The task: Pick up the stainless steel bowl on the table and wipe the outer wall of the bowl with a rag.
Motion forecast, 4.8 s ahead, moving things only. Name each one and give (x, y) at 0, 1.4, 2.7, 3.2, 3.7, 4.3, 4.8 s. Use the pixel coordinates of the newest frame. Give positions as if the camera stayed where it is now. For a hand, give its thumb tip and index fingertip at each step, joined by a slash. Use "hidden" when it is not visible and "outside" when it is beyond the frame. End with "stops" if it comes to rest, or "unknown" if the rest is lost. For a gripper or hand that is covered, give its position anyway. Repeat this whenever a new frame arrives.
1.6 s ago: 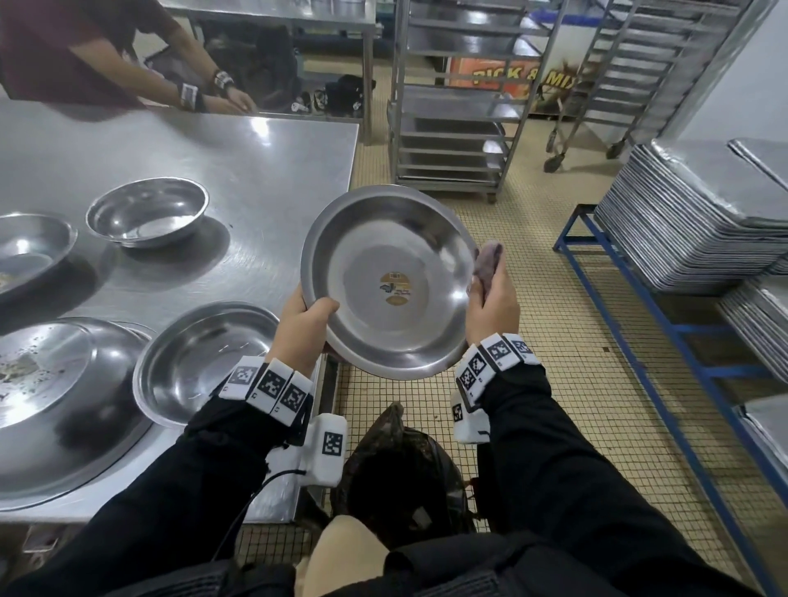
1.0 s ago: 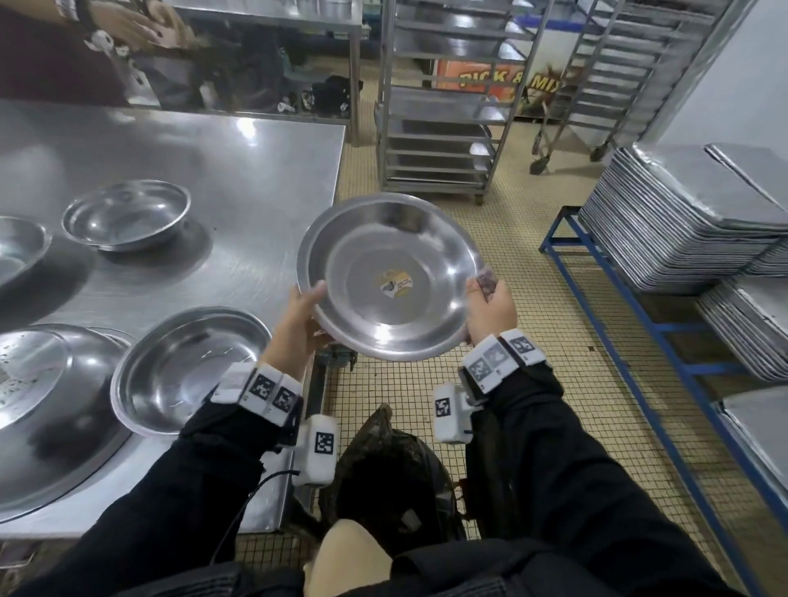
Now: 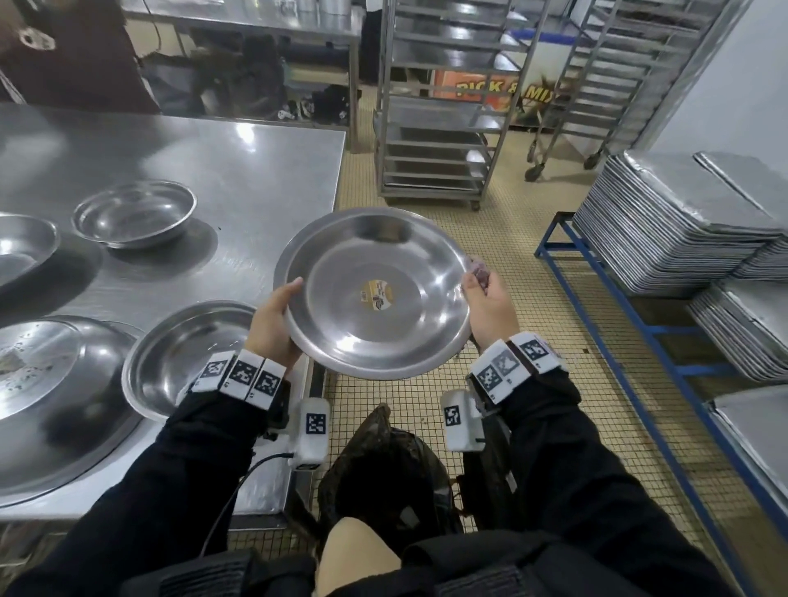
shallow steel bowl with gold sticker: (376, 292) (384, 269) (384, 254) (377, 286) (373, 248) (288, 236) (219, 235)
small purple-grey rag: (479, 272) (495, 270) (467, 295) (476, 259) (455, 289) (383, 234) (300, 221)
left hand: (305, 277)/(329, 279) (316, 260)/(339, 264) (347, 293)/(359, 304) (300, 258)/(330, 264) (332, 277)/(347, 287) (208, 240)/(206, 240) (151, 264)/(149, 260)
right hand: (468, 272)/(464, 279) (482, 265)/(479, 274) (447, 294)/(452, 300) (458, 264)/(455, 268) (436, 286)/(440, 293) (366, 248)/(373, 245) (285, 232)/(292, 233)

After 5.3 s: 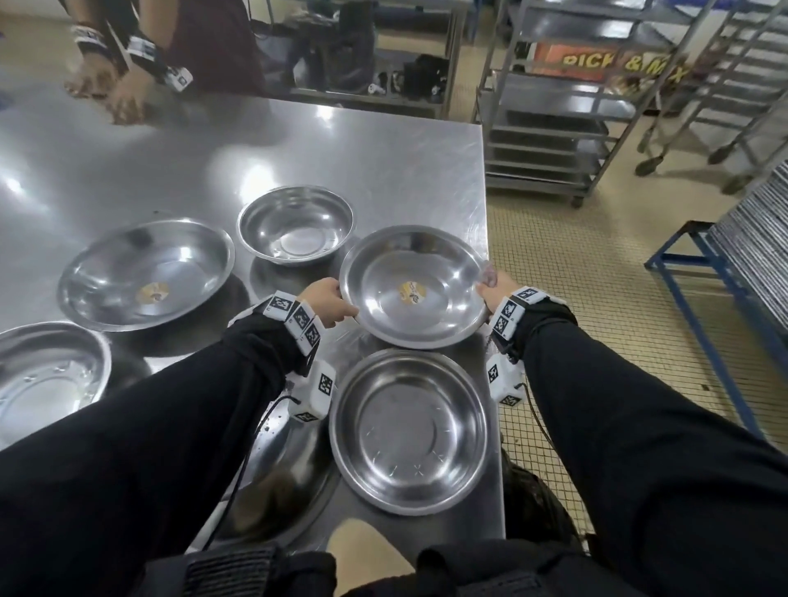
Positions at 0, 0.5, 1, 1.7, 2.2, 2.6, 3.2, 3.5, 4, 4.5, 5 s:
deep steel bowl with barcode label: (277, 474) (277, 474) (277, 474) (240, 465) (196, 524) outside outside (471, 554) (642, 469) (603, 403) (586, 391)
small purple-grey rag: (489, 276) (483, 283) (448, 274) (264, 359) (230, 395) (194, 443) (396, 469) (617, 461) (696, 360) (673, 412) (631, 312)
left hand: (355, 314)/(352, 311) (346, 309)/(337, 297) (295, 324)/(275, 292) (175, 475)/(143, 476) (99, 558)/(80, 566) outside (119, 584)/(207, 519) (385, 466)/(396, 477) (589, 405)/(505, 391) (537, 345)/(507, 364) (493, 348)/(489, 353)
right hand: (480, 289)/(482, 289) (477, 291)/(480, 296) (442, 274)/(440, 281) (273, 374)/(266, 360) (236, 421)/(221, 377) (195, 468)/(190, 416) (405, 498)/(398, 443) (644, 501)/(632, 448) (730, 384)/(711, 341) (702, 431)/(677, 410) (657, 332)/(639, 298)

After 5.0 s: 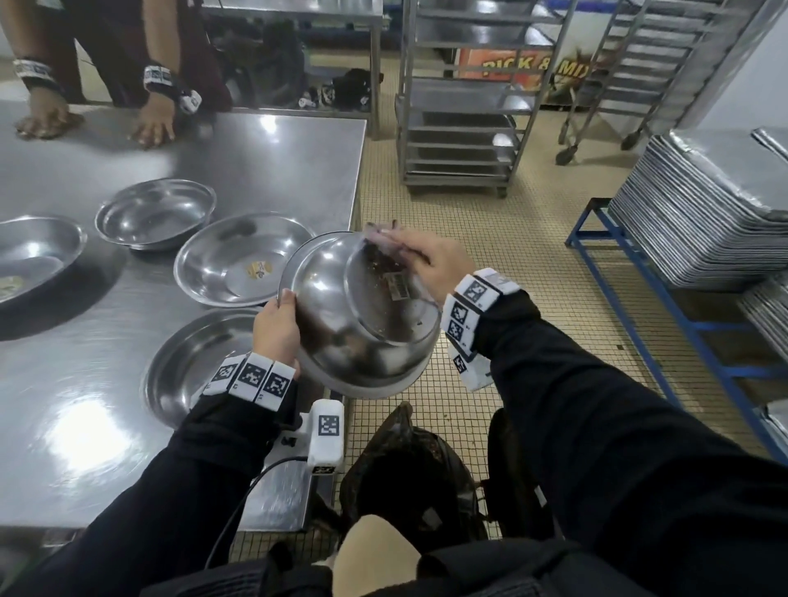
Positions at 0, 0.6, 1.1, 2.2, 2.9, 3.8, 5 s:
deep steel bowl with barcode label: (361, 313) (344, 314) (354, 313) (390, 309) (398, 312) (400, 315) (410, 352)
small purple-grey rag: (383, 239) (433, 317) (388, 312) (472, 314) (485, 286) (482, 286) (469, 304)
left hand: (284, 286)/(297, 296) (275, 292)/(295, 300) (292, 289)/(312, 294) (318, 281)/(342, 288) (323, 281)/(347, 290) (327, 279)/(348, 293) (375, 297)/(376, 329)
right hand: (406, 253)/(389, 226) (442, 322)/(432, 293) (405, 346)/(389, 321) (466, 334)/(475, 298) (481, 298)/(483, 274) (483, 300)/(485, 269) (448, 344)/(454, 306)

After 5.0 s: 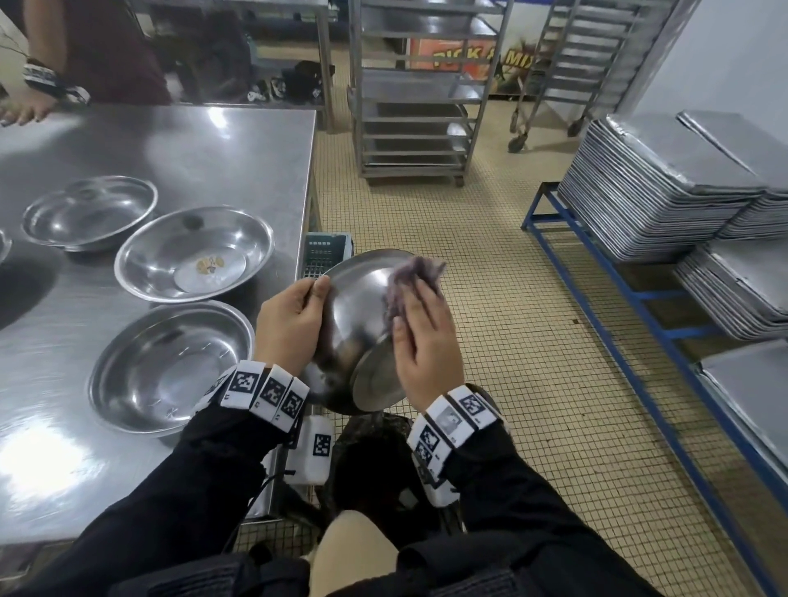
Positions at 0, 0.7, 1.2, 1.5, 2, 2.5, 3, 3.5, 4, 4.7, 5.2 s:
deep steel bowl with barcode label: (363, 330) (382, 354) (382, 368) (375, 363) (375, 331) (376, 323) (382, 344) (377, 372) (384, 351) (401, 346) (408, 366)
small purple-grey rag: (415, 278) (463, 310) (413, 304) (412, 305) (432, 286) (427, 254) (463, 308) (407, 305) (423, 295) (454, 283) (492, 330)
left hand: (324, 278)/(328, 309) (325, 296)/(335, 310) (376, 310)/(375, 311) (352, 295)/(356, 306) (329, 268)/(324, 302) (343, 265)/(330, 301) (323, 293)/(333, 292) (359, 309)/(347, 333) (354, 286)/(347, 315) (368, 279)/(358, 315) (359, 305)/(368, 304)
right hand: (397, 318)/(402, 282) (457, 310)/(450, 312) (414, 310)/(410, 308) (404, 321)/(414, 306) (429, 307)/(432, 281) (423, 272)/(423, 254) (458, 304)/(454, 310) (414, 306)/(411, 297) (429, 304)/(430, 283) (461, 296)/(461, 285) (489, 328)/(481, 331)

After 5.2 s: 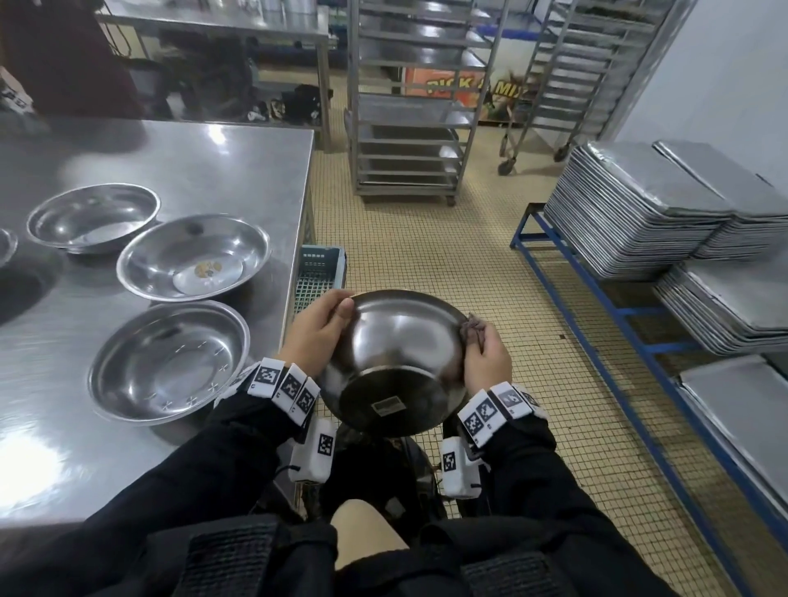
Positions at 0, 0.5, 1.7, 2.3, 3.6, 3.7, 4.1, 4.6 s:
deep steel bowl with barcode label: (394, 362) (384, 378) (368, 346) (389, 351) (377, 336) (375, 330) (372, 335) (389, 355)
small purple-grey rag: (473, 330) (419, 316) (402, 283) (469, 326) (439, 305) (433, 305) (416, 268) (469, 326)
left hand: (349, 303)/(357, 302) (371, 311)/(354, 334) (347, 285)/(337, 316) (340, 301)/(344, 305) (327, 273)/(328, 302) (325, 269)/(325, 303) (350, 275)/(342, 312) (329, 303)/(340, 314)
right hand: (469, 328)/(463, 331) (421, 318)/(421, 304) (403, 298)/(411, 281) (464, 321)/(460, 321) (442, 316)/(443, 301) (425, 323)/(432, 297) (411, 287)/(420, 272) (465, 323)/(461, 328)

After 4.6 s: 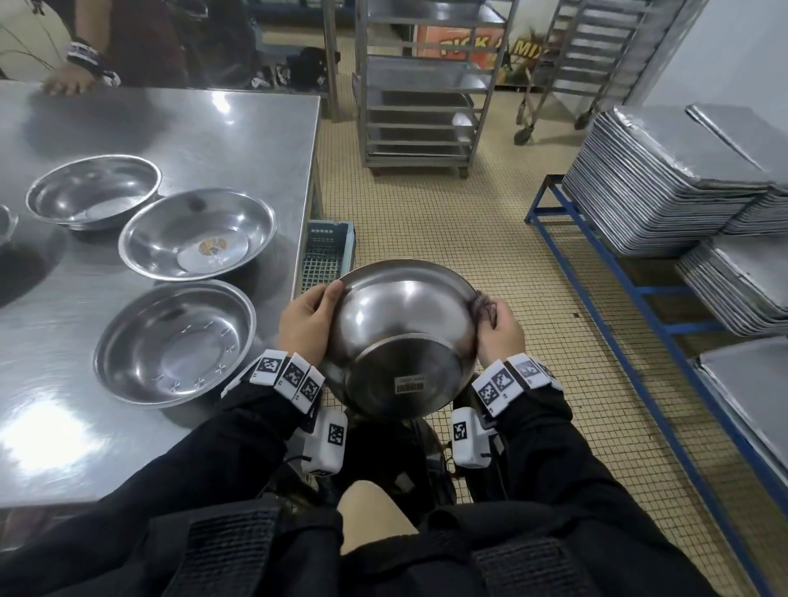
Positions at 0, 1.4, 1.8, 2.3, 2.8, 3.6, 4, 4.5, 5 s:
deep steel bowl with barcode label: (400, 338) (377, 325) (391, 337) (398, 354) (385, 357) (382, 302) (379, 309) (415, 329) (422, 262)
small purple-grey rag: (485, 309) (414, 291) (459, 294) (473, 315) (429, 300) (445, 277) (431, 247) (499, 339) hidden
left hand: (338, 284)/(349, 296) (336, 267)/(331, 308) (343, 270)/(347, 300) (348, 305)/(353, 296) (371, 293)/(359, 315) (333, 239)/(327, 278) (339, 244)/(337, 274) (357, 256)/(354, 296) (367, 288)/(349, 251)
right hand: (481, 306)/(476, 311) (404, 318)/(407, 291) (464, 291)/(459, 295) (471, 314)/(467, 320) (433, 304)/(442, 275) (444, 292)/(453, 268) (440, 252)/(437, 245) (493, 291)/(470, 321) (494, 307)/(503, 300)

